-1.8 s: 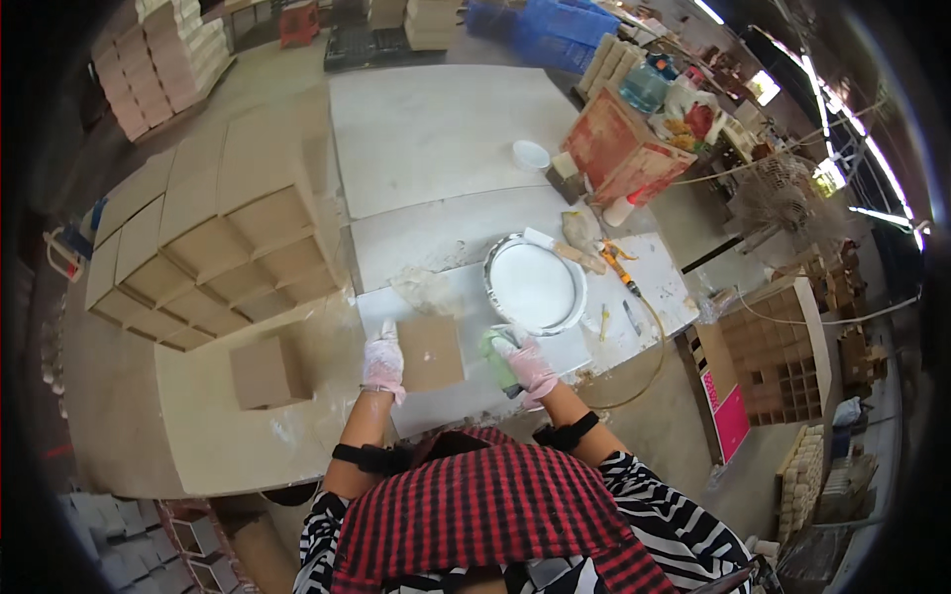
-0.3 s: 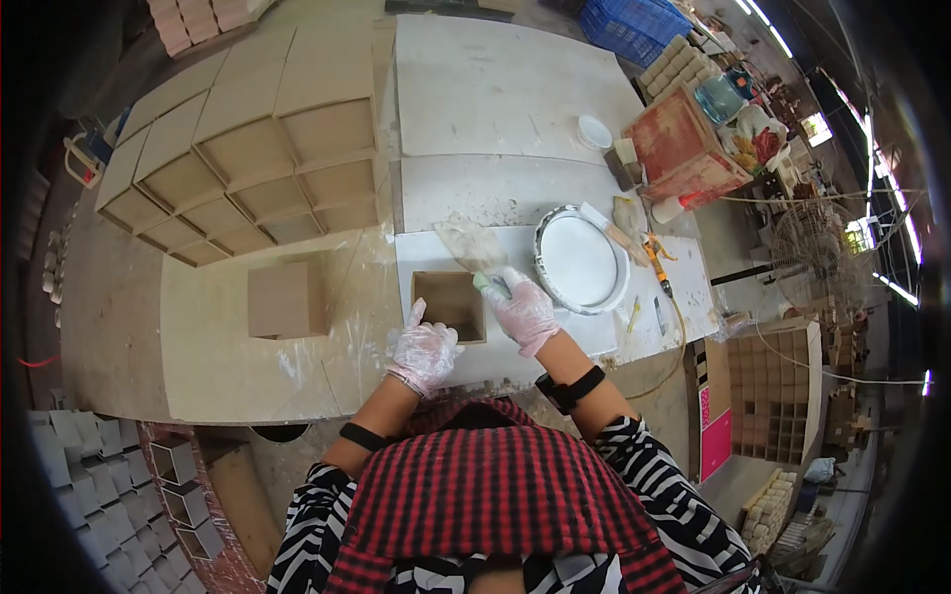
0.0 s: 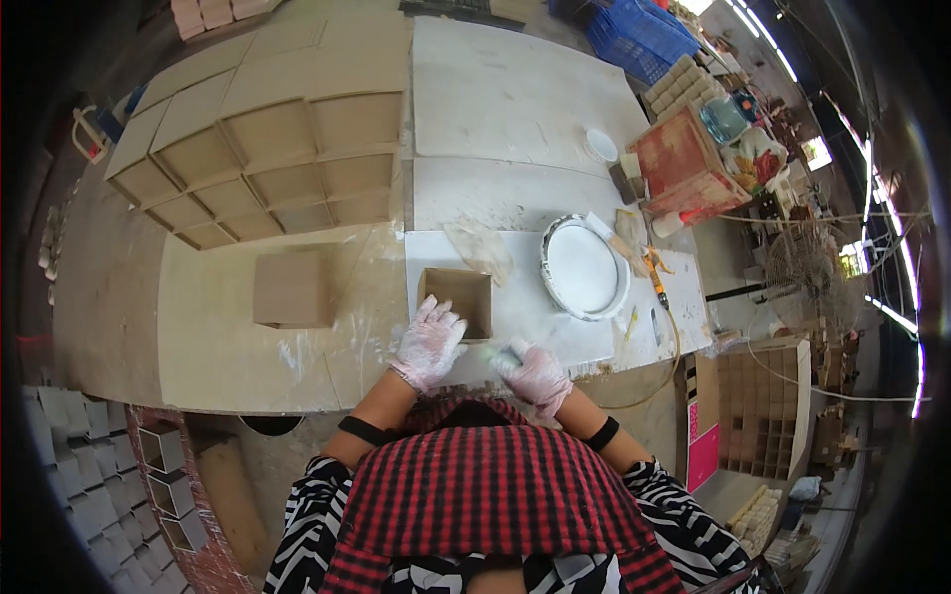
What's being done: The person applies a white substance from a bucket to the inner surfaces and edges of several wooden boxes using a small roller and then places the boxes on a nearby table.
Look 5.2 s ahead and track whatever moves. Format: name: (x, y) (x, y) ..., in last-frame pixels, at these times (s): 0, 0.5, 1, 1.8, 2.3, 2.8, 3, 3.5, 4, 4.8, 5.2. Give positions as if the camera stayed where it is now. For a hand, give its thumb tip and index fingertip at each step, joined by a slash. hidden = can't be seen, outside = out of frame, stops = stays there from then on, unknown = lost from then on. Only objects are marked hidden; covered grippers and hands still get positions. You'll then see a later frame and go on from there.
green applicator cloth: (499, 358) (467, 339) (491, 335) (423, 299) (437, 245) (430, 267) (479, 267) (494, 265) (552, 331) (592, 283) (589, 285)
left hand: (463, 347)/(457, 323) (443, 344)/(439, 301) (441, 344)/(441, 301) (465, 366)/(477, 335) (465, 349)/(463, 332) (460, 346)/(461, 339) (464, 346)/(461, 340) (468, 348)/(460, 338) (463, 347)/(464, 329) (431, 325)/(442, 310) (448, 301)/(459, 293)
right hand: (491, 353)/(493, 347) (463, 358)/(461, 348) (492, 350)/(484, 335) (431, 319)/(429, 303) (433, 262)/(430, 257) (438, 266)/(436, 258) (473, 269)/(474, 264) (497, 271)/(502, 267) (552, 314)/(552, 306) (592, 310)/(590, 286) (590, 292)/(591, 281)

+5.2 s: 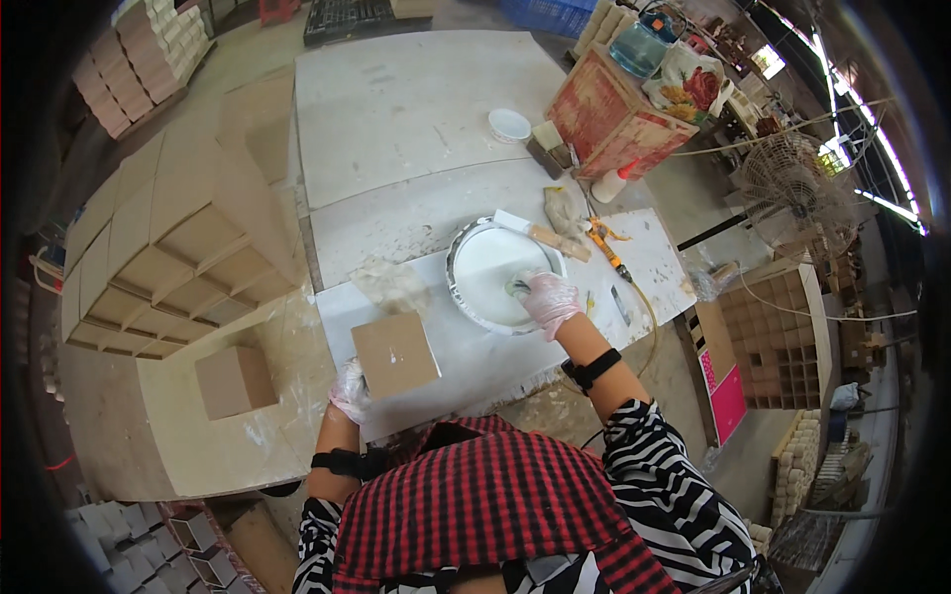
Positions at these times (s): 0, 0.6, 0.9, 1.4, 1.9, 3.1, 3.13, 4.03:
open wooden cube box: (395, 355) (412, 336) (425, 332) (392, 327) (383, 329) (342, 348) (340, 344) (350, 372)
green applicator cloth: (520, 290) (539, 283) (515, 286) (410, 319) (379, 376) (425, 313) (408, 318) (372, 393)
left hand: (370, 352)/(383, 340) (377, 323)/(394, 306) (392, 313)/(412, 295) (375, 304)/(401, 286) (354, 315)/(380, 304) (308, 332)/(334, 309) (310, 334)/(336, 312) (323, 351)/(358, 336)
right hand: (522, 297)/(522, 284) (537, 266)/(524, 253) (504, 279)/(495, 262) (436, 341)/(410, 333) (410, 392)/(385, 379) (414, 357)/(392, 338) (410, 368)/(386, 348) (408, 418)/(359, 402)

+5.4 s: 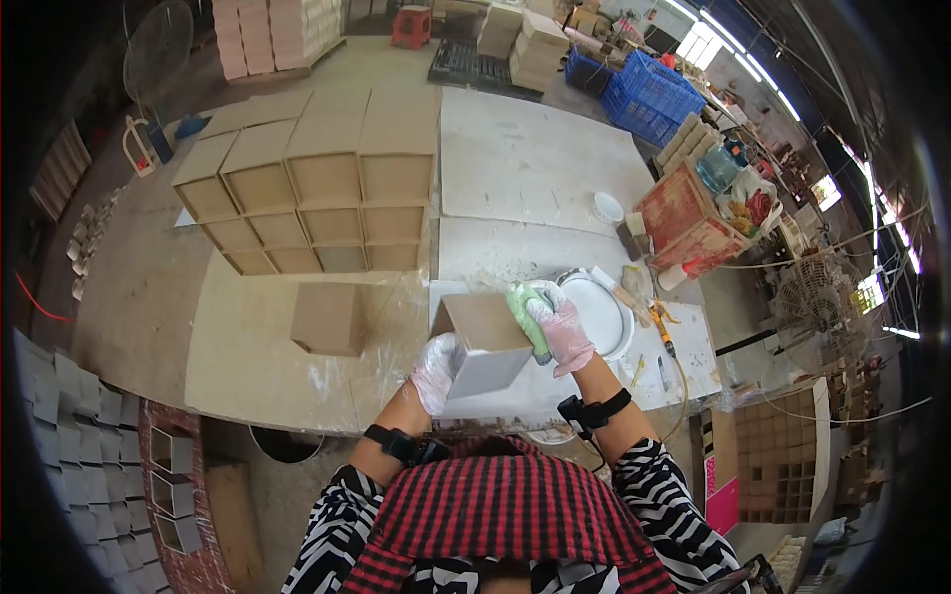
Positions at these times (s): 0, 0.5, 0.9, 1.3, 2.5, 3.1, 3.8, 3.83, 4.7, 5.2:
open wooden cube box: (481, 343) (479, 352) (491, 356) (476, 335) (456, 298) (451, 316) (436, 313) (435, 313) (450, 318) (466, 325)
green applicator cloth: (526, 318) (467, 339) (473, 303) (500, 301) (456, 331) (435, 302) (480, 249) (468, 260) (471, 313) (536, 242)
left hand: (466, 330)/(488, 330) (477, 324)/(495, 326) (476, 326)/(494, 329) (454, 310)/(474, 305) (434, 290)/(462, 287) (443, 305)/(466, 296) (439, 312)/(448, 298) (440, 312)/(447, 297) (474, 317)/(475, 295) (444, 311)/(468, 299)
right hand: (527, 306)/(522, 296) (501, 354)/(471, 338) (490, 327)/(472, 309) (495, 319)/(498, 299) (471, 343)/(457, 317) (449, 315)/(444, 297) (476, 256)/(483, 254) (467, 261)/(475, 260) (480, 306)/(482, 294) (528, 261)/(522, 248)

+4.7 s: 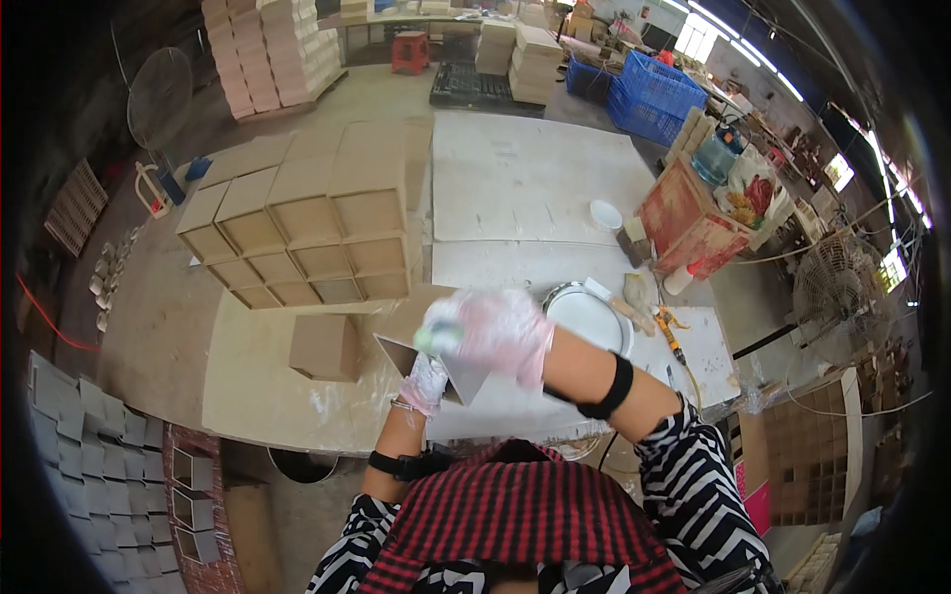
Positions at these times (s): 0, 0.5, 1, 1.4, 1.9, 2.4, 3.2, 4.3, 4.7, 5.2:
open wooden cube box: (429, 342) (443, 348) (452, 349) (470, 354) (480, 346) (454, 324) (492, 355) (488, 344) (483, 356) (466, 335)
green applicator cloth: (434, 337) (496, 262) (470, 263) (433, 261) (454, 236) (444, 369) (451, 265) (500, 267) (508, 304) (503, 313)
left hand: (450, 340)/(455, 318) (419, 336)/(445, 323) (422, 324)/(456, 316) (449, 330)/(472, 325) (447, 320)/(470, 316) (426, 304)/(459, 295) (454, 327)/(476, 321) (453, 335)/(470, 325) (449, 333)/(475, 320) (448, 315)/(478, 305)
right hand: (438, 331)/(447, 318) (486, 282)/(484, 268) (482, 311)/(458, 284) (463, 280)/(445, 265) (452, 249)/(454, 238) (485, 365)/(441, 360) (467, 285)/(445, 271) (491, 253)/(485, 250) (499, 287)/(492, 279) (511, 332)/(501, 318)

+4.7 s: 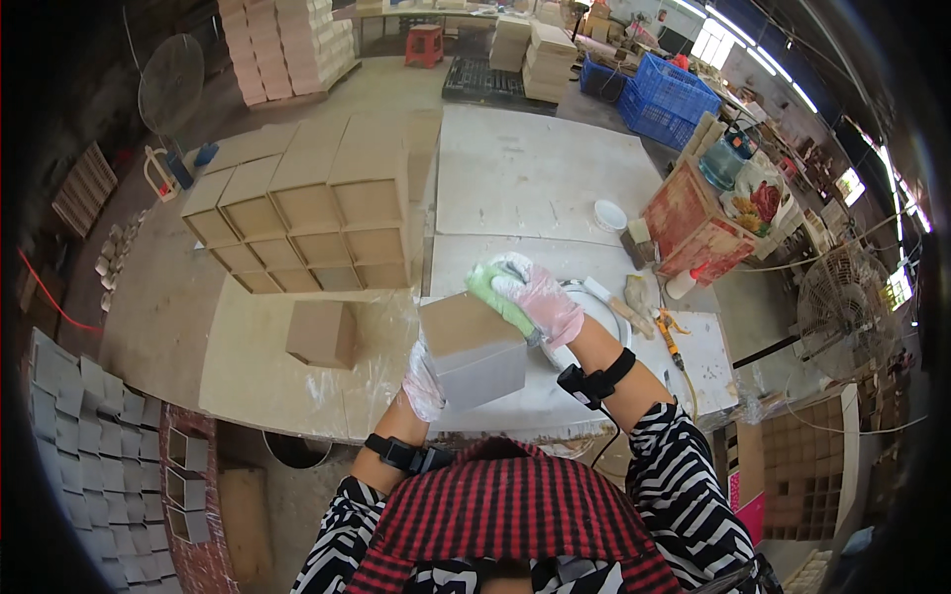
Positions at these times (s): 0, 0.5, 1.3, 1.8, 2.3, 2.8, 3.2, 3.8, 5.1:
open wooden cube box: (473, 349) (457, 327) (466, 323) (444, 332) (443, 327) (460, 337) (470, 339) (435, 334) (425, 316)
green applicator cloth: (499, 298) (494, 307) (434, 350) (489, 310) (489, 346) (487, 319) (491, 272) (474, 275) (414, 372)
left hand: (439, 325)/(466, 313) (440, 307)/(470, 299) (439, 305)/(471, 299) (470, 340)/(457, 322) (468, 331)/(463, 316) (431, 301)/(464, 300) (422, 306)/(469, 307) (447, 327)/(449, 299) (428, 318)/(451, 300)
right hand: (490, 281)/(485, 273) (500, 326)/(492, 312) (452, 361)/(428, 350) (494, 349)/(472, 340) (501, 366)/(483, 348) (498, 333)/(483, 323) (483, 291)/(482, 285) (472, 278)/(481, 272) (420, 370)/(410, 356)

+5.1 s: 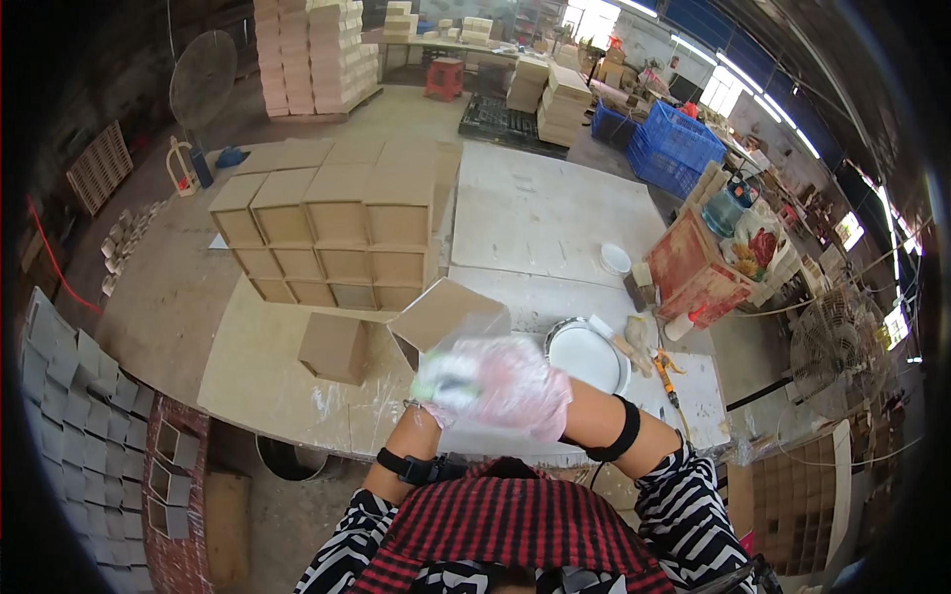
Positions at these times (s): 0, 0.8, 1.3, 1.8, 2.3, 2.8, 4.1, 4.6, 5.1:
open wooden cube box: (447, 336) (464, 356) (473, 353) (502, 353) (508, 354) (491, 351) (482, 370) (482, 347) (493, 359)
green applicator cloth: (441, 382) (514, 301) (509, 291) (477, 267) (485, 266) (529, 316) (465, 332) (489, 362) (525, 311)
left hand: (451, 337)/(471, 324) (442, 334)/(469, 326) (443, 331)/(472, 319) (468, 328)/(492, 321) (478, 332)/(496, 326) (465, 341)/(485, 330) (463, 338)/(486, 329) (474, 324)/(495, 326) (461, 325)/(491, 327)
right hand: (448, 380)/(438, 367) (505, 311)/(508, 299) (513, 308)/(504, 297) (492, 313)/(474, 289) (490, 278)/(477, 272) (531, 302)/(524, 292) (491, 357)/(470, 340) (506, 370)/(486, 352) (531, 339)/(519, 327)

